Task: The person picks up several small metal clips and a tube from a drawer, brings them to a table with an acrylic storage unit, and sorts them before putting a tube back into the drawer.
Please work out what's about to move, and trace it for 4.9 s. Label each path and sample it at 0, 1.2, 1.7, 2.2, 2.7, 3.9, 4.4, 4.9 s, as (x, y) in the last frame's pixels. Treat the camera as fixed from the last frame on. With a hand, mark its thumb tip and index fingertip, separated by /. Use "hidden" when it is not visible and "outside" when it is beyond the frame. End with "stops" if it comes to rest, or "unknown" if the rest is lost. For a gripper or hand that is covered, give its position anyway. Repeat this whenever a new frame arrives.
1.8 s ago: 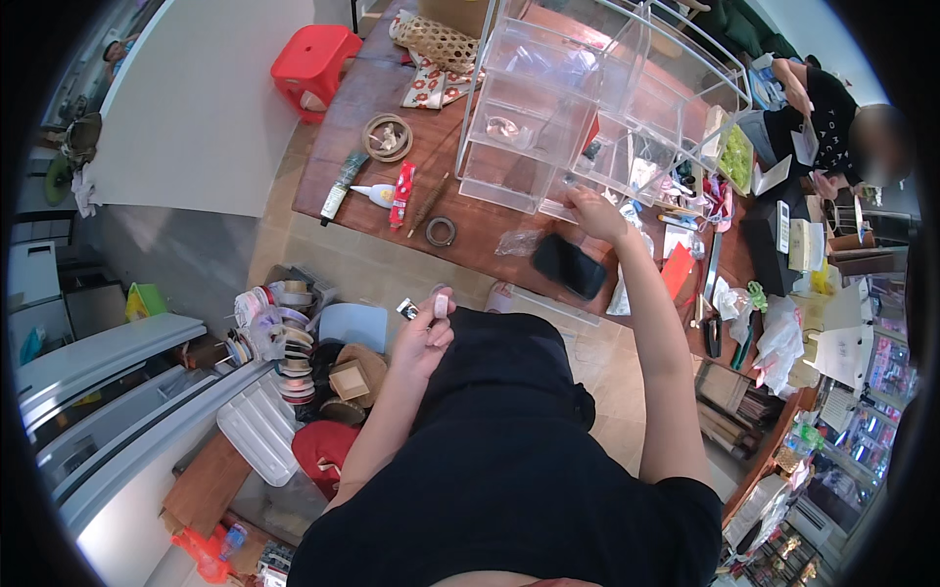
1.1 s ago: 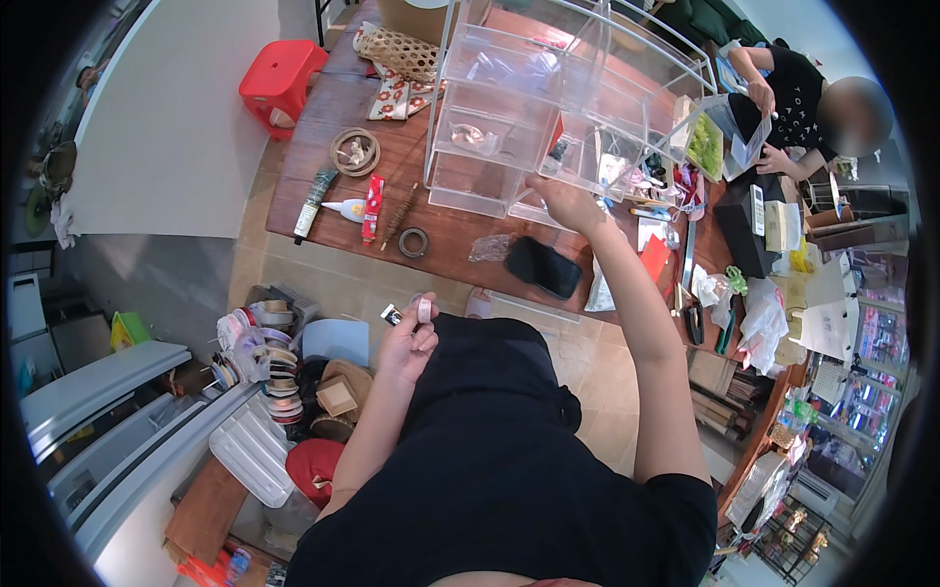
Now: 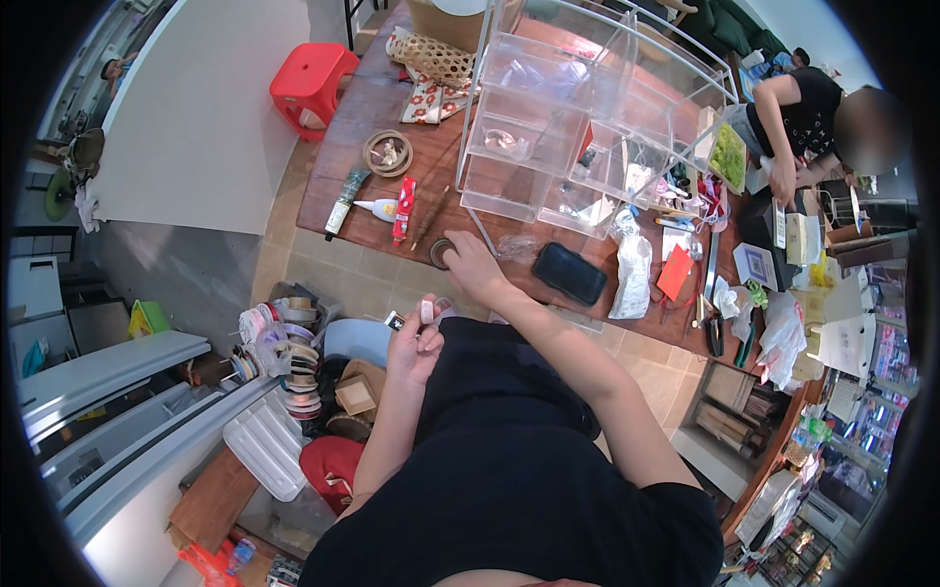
brown tape roll: (442, 252) (593, 320) (584, 272) (568, 338) (588, 315) hidden hidden hidden
small pale pink tape roll: (427, 311) (566, 420) (562, 431) (562, 422) (564, 421) (558, 396) (552, 389) (561, 384)
small black labelled case: (395, 320) (551, 435) (549, 444) (546, 433) (548, 433) (545, 412) (544, 406) (552, 401)
white drawer with tape rolls: hidden (577, 275) (584, 255) (583, 304) (575, 308) stops
left hand: (414, 307)/(428, 297) (559, 422)/(563, 416) (556, 432)/(560, 426) (554, 422)/(559, 417) (556, 422)/(562, 417) (551, 398)/(554, 394) (550, 393)/(549, 390) (560, 387)/(555, 383)
right hand: (454, 269)/(455, 261) (594, 305)/(589, 302) (590, 263)/(583, 260) (574, 326)/(569, 325) (595, 302)/(587, 303) (573, 316)/(570, 314) (556, 388)/(550, 383) (564, 385)/(561, 379)

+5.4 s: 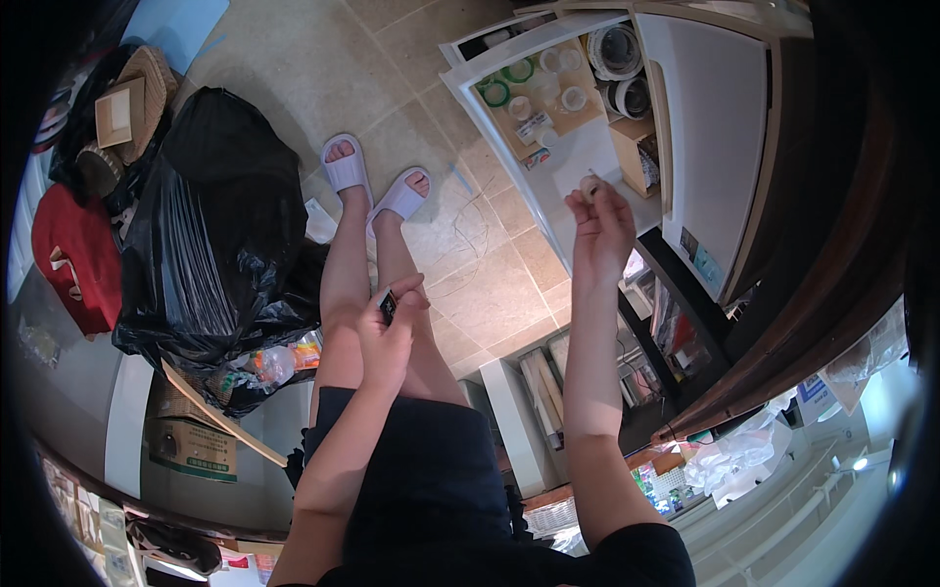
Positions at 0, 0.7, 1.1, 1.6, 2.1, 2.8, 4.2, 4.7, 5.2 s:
small pale pink tape roll: (592, 186) (681, 168) hidden hidden hidden hidden hidden hidden hidden
small black labelled case: (388, 307) (377, 304) (390, 304) (376, 318) (391, 312) hidden hidden (405, 285) (444, 323)
white drawer with tape rolls: (554, 142) (554, 142) (554, 142) (593, 121) (621, 98) stops
left hand: (412, 295)/(419, 281) (392, 295)/(409, 302) (404, 295)/(420, 303) (389, 305)/(399, 318) (403, 302)/(416, 312) (398, 293)/(412, 302) (391, 293)/(405, 300) (391, 266)/(419, 263) (447, 327)/(448, 319)
right hand: (602, 195)/(600, 189) (684, 176)/(686, 163) (460, 222)/(462, 187) (559, 159)/(558, 139) (546, 116)/(551, 113) (494, 110)/(493, 110) (531, 88)/(529, 85) (528, 97)/(524, 91) (453, 316)/(460, 318)

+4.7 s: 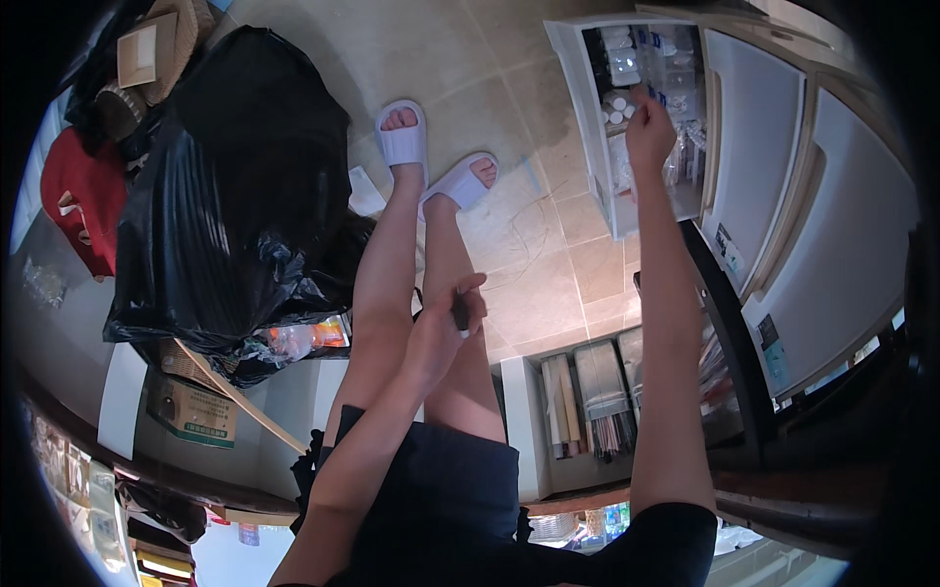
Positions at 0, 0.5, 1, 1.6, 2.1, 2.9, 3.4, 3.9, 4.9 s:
small black labelled case: (460, 311) (518, 416) outside (864, 498) hidden hidden hidden hidden hidden
left hand: (449, 290)/(481, 289) (513, 399)/(516, 388) outside unknown
right hand: (636, 111)/(632, 102) (528, 400)/(536, 404) outside (860, 488)/(858, 477) unknown

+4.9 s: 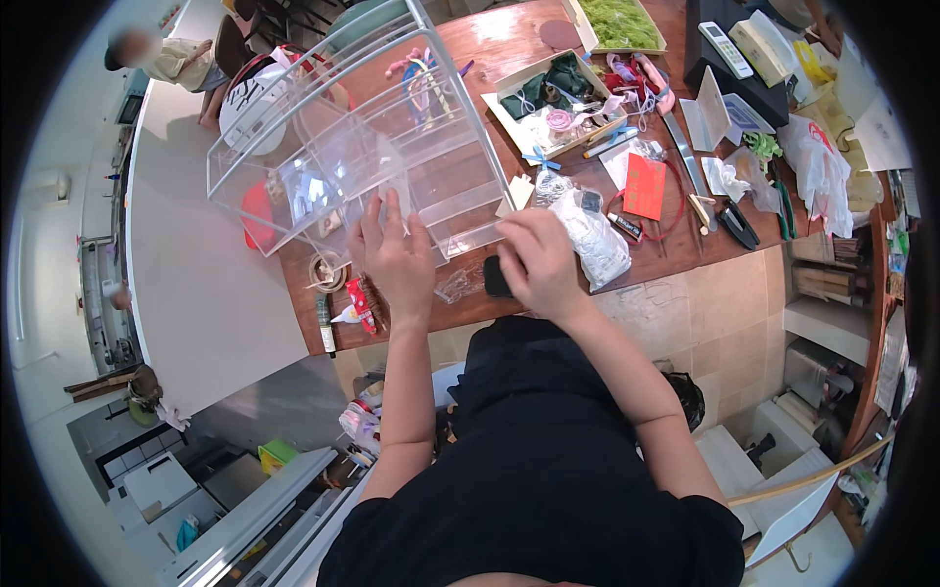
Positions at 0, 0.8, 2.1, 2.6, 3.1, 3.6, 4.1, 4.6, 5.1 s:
white handwritten card: (477, 235) (458, 270) hidden hidden hidden hidden hidden hidden hidden
small folded red envelope: hidden hidden (491, 328) (473, 326) (394, 353) (366, 333) (391, 371) (387, 386) (380, 401)
red glue tube: (360, 304) (360, 304) (360, 304) (360, 304) (360, 304) (366, 300) (431, 348) (452, 360) (458, 373)
left hand: (411, 219)/(395, 197) (394, 293)/(386, 270) (484, 327)/(487, 310) (459, 304)/(473, 302) (391, 337)/(408, 340) (374, 321)/(372, 324) (415, 378)/(416, 368) (424, 402)/(416, 373) (420, 402)/(414, 390)
right hand: (510, 247)/(507, 227) (530, 277)/(526, 267) (509, 336)/(516, 335) (526, 333)/(534, 333) (650, 203)/(653, 175) (619, 218)/(616, 201) (440, 365)/(423, 321) (475, 338)/(457, 328) (499, 357)/(477, 338)

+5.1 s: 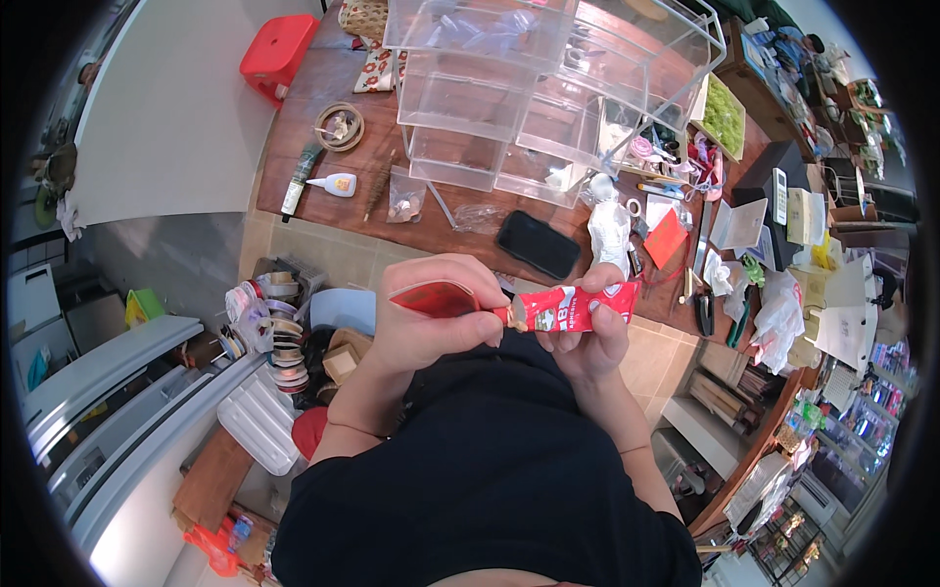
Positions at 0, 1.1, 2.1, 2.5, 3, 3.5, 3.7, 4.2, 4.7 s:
small folded red envelope: (435, 299) (462, 258) (377, 257) (385, 260) (386, 242) (342, 221) (341, 183) (358, 160) (374, 142)
red glue tube: (570, 308) (527, 288) (467, 253) (483, 254) (473, 261) (544, 265) (540, 271) (512, 265) (554, 277)
left hand: (495, 323)/(501, 305) (494, 265)/(499, 261) (420, 245)/(411, 234) (426, 246)/(424, 240) (414, 252)/(427, 251) (358, 223)/(367, 234) (367, 177)/(371, 183) (387, 155)/(378, 130) (297, 184)/(282, 170)
right hand: (610, 312)/(584, 283) (552, 308)/(548, 301) (489, 277)/(491, 269) (506, 281)/(505, 265) (524, 277)/(495, 273) (571, 276)/(552, 266) (569, 282)/(555, 267) (550, 288)/(547, 275) (571, 306)/(572, 286)

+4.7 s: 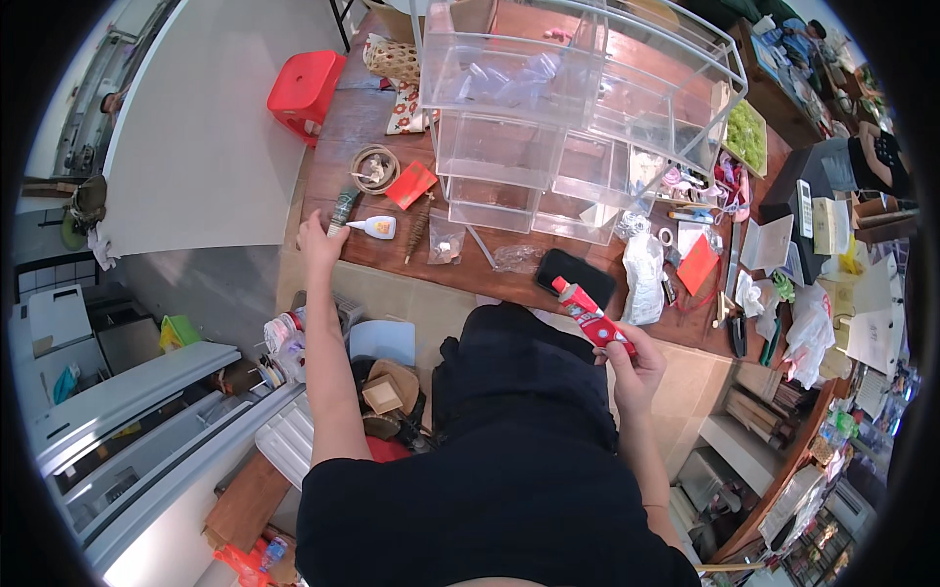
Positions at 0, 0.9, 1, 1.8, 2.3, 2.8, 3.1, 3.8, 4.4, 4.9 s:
red glue tube: (592, 317) (474, 300) (466, 302) (490, 322) (395, 332) (370, 353) (389, 320) (467, 396) (552, 437) (562, 439)
dark green tube: (342, 210) (471, 265) (462, 264) (493, 284) (378, 299) (348, 329) (371, 284) (453, 367) (532, 419) (551, 428)
small white glue bottle: (376, 226) (376, 226) (376, 226) (376, 226) (376, 226) (364, 250) (405, 301) (485, 380) (562, 424) (571, 428)
left hand: (335, 225)/(319, 212) (480, 292)/(487, 279) (472, 289)/(476, 279) (505, 314)/(515, 304) (408, 323)/(403, 294) (377, 342)/(374, 322) (405, 318)/(403, 284) (481, 392)/(467, 356) (563, 431)/(553, 413) (575, 434)/(567, 422)
right hand: (609, 344)/(609, 324) (498, 328)/(515, 297) (542, 323)/(553, 297) (624, 300)/(640, 289) (424, 263)/(417, 249) (372, 259)/(375, 248) (420, 300)/(425, 277) (588, 374)/(580, 369) (604, 309)/(603, 300) (603, 250)/(595, 246)

